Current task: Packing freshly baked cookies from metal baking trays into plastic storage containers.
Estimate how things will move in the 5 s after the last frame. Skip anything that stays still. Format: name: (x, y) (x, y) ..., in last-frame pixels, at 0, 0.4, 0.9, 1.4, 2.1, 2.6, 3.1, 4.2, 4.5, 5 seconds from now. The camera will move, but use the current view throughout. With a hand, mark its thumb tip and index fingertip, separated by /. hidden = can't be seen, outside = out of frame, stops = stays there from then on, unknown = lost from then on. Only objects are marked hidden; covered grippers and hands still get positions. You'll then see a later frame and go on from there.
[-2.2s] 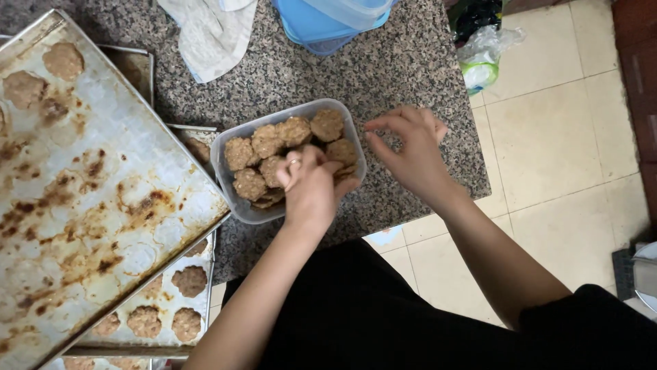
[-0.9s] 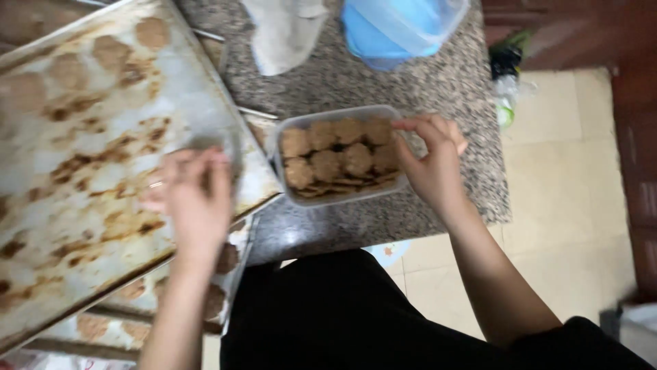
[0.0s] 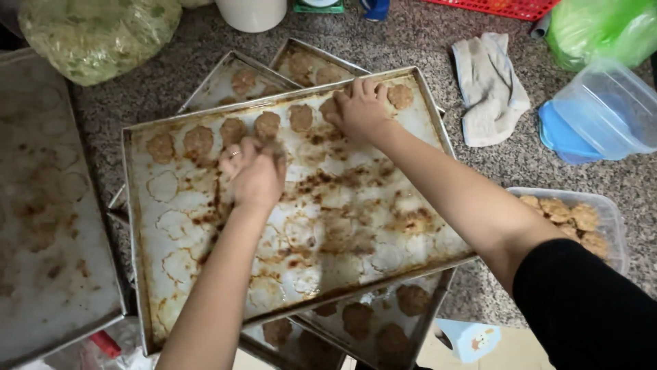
stack of brown cookies: (331, 109) (337, 108) (361, 145) (380, 126) (365, 99) (378, 117) (492, 217) outside outside (651, 273)
stack of brown cookies: (267, 125) (291, 109) (297, 120) (263, 120) (265, 120) (277, 140) (380, 237) (556, 271) (566, 280) (571, 285)
left hand: (285, 162)/(272, 154) (298, 119)/(279, 106) (299, 124)/(289, 117) (262, 121)/(253, 111) (276, 141)/(256, 115) (264, 140)/(259, 131) (388, 247)/(378, 234) (552, 282)/(529, 268) (567, 298)/(538, 280) (569, 296)/(546, 284)
right hand: (326, 118)/(337, 95) (326, 125)/(344, 94) (349, 161)/(359, 131) (373, 140)/(382, 126) (354, 123)/(366, 89) (375, 121)/(389, 105) (459, 230)/(464, 214) (616, 256)/(629, 241) (615, 268)/(623, 254) (584, 282)/(590, 263)

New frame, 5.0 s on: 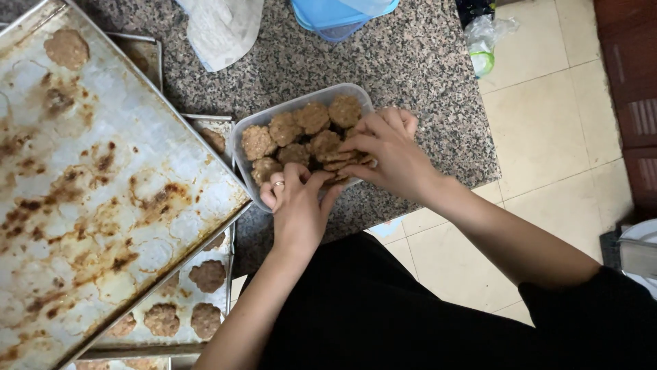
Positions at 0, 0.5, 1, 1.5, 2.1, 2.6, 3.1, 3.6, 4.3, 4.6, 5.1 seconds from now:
stack of brown cookies: (342, 159) (343, 165) (328, 157) (321, 149) (321, 145) (324, 148) (324, 145) (345, 120) (366, 118) (369, 117) (338, 136)
stack of brown cookies: (334, 179) (330, 180) (336, 180) (337, 176) (338, 174) (336, 171) (335, 167) (327, 170) (320, 171) (317, 172) (311, 173)
left hand: (342, 188)/(327, 181) (342, 185)/(326, 177) (346, 182)/(326, 182) (336, 182)/(327, 182) (329, 174)/(323, 173) (330, 182)/(328, 173) (328, 172)/(312, 174) (333, 180)/(319, 168) (375, 209)/(385, 156) (375, 199)/(381, 147) (226, 216)/(201, 187)
right hand: (345, 172)/(349, 150) (349, 162)/(353, 154) (332, 156)/(333, 145) (326, 140)/(328, 133) (324, 133)/(327, 132) (332, 139)/(335, 137) (336, 150)/(342, 137) (354, 132)/(363, 122) (373, 129)/(381, 119) (377, 128)/(385, 117) (346, 145)/(348, 136)

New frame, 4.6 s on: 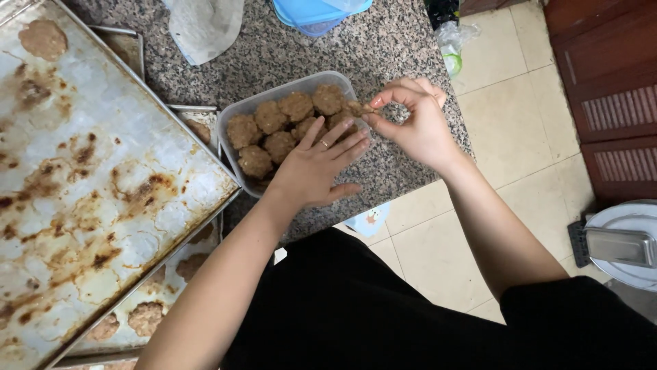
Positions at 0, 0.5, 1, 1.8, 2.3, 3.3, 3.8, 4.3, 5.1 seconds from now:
stack of brown cookies: (356, 109) (326, 129) (288, 169) hidden hidden hidden hidden hidden hidden
small stack of brown cookies: hidden hidden hidden hidden outside outside outside outside (236, 232)
round brown cookie: hidden hidden hidden hidden outside outside outside outside (231, 211)
left hand: (364, 191)/(368, 140) (215, 212)/(188, 182) (198, 226)/(172, 200) outside outside outside outside outside (221, 231)/(227, 222)
right hand: (364, 119)/(372, 108) (335, 138)/(336, 129) (307, 170)/(300, 166) (256, 156)/(236, 152) outside outside outside outside (249, 237)/(260, 220)

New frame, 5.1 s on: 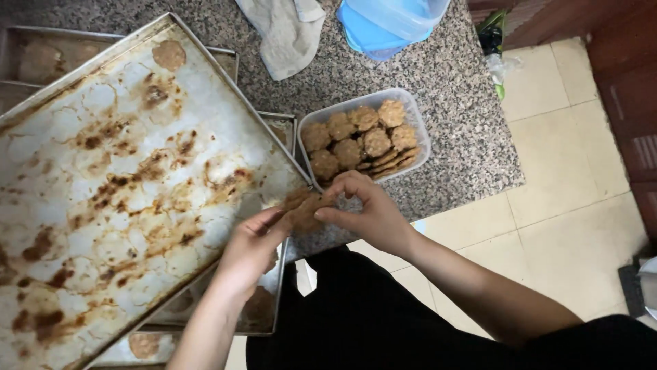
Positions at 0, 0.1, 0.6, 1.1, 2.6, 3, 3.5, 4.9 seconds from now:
small stack of brown cookies: (307, 214) (325, 212) (364, 219) (382, 137) (348, 169) (346, 175) (351, 175) (337, 163)
round brown cookie: (295, 201) (312, 199) (355, 213) (379, 133) hidden hidden hidden hidden
flat brown cookie: (169, 54) (169, 54) (169, 54) (169, 54) hidden hidden hidden (167, 33)
left hand: (289, 217)/(292, 211) (306, 212)/(307, 203) (334, 211)/(342, 210) (335, 185)/(331, 173) (319, 183)/(311, 167) (338, 181)/(322, 180) (341, 184)/(322, 181) (151, 256)/(138, 245)
right hand: (318, 220)/(326, 205) (334, 219)/(341, 198) (370, 222)/(372, 219) (383, 146)/(392, 134) (354, 186)/(358, 160) (357, 178)/(361, 166) (366, 168)/(366, 161) (163, 35)/(179, 19)

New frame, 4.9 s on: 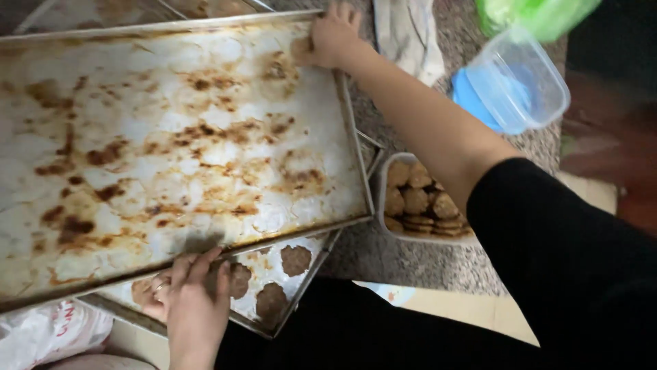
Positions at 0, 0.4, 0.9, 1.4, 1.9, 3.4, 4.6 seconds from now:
stained metal baking tray: (169, 149) (169, 149) (169, 149) (169, 149) (169, 149) (169, 149) (240, 152)
flat brown cookie: (303, 50) (353, 114) (468, 212) (434, 223) (426, 248) (404, 243) hidden
left hand: (229, 269)/(219, 251) (362, 266)/(362, 253) (394, 226)/(387, 229) (398, 255)/(389, 239) (388, 248)/(388, 231) (356, 263)/(351, 240) outside
right hand: (301, 52)/(318, 42) (338, 113)/(355, 114) (460, 219)/(464, 213) (430, 227)/(434, 217) (438, 258)/(443, 247) (450, 231)/(451, 222) (387, 106)/(396, 111)

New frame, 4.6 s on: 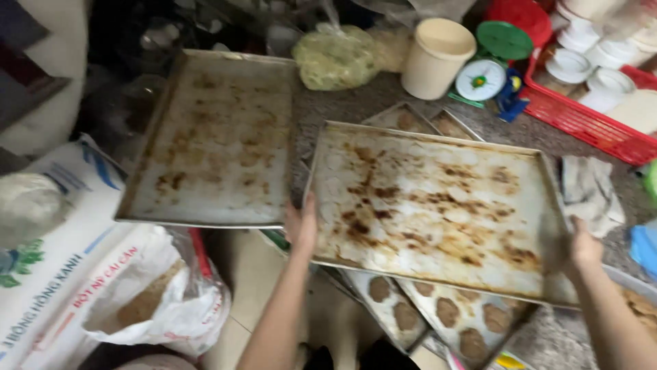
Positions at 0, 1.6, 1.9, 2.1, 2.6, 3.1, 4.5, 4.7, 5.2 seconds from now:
stained metal baking tray: (436, 209) hidden (223, 121) (223, 121) hidden hidden hidden hidden hidden
pair of brown cookies: hidden hidden (455, 322) (455, 322) (467, 338) (495, 340) (536, 342) (643, 330) (649, 287)
pair of brown cookies: hidden hidden hidden (408, 286) (407, 277) (420, 318) (445, 306) (446, 305) (521, 314)
right hand: (577, 213)/(576, 224) (331, 120)/(338, 114) (408, 189)/(410, 184) (465, 265)/(470, 261) (453, 350)/(467, 338) (465, 349)/(475, 340) (502, 354)/(512, 345) (599, 347)/(597, 344) (595, 288)/(604, 292)

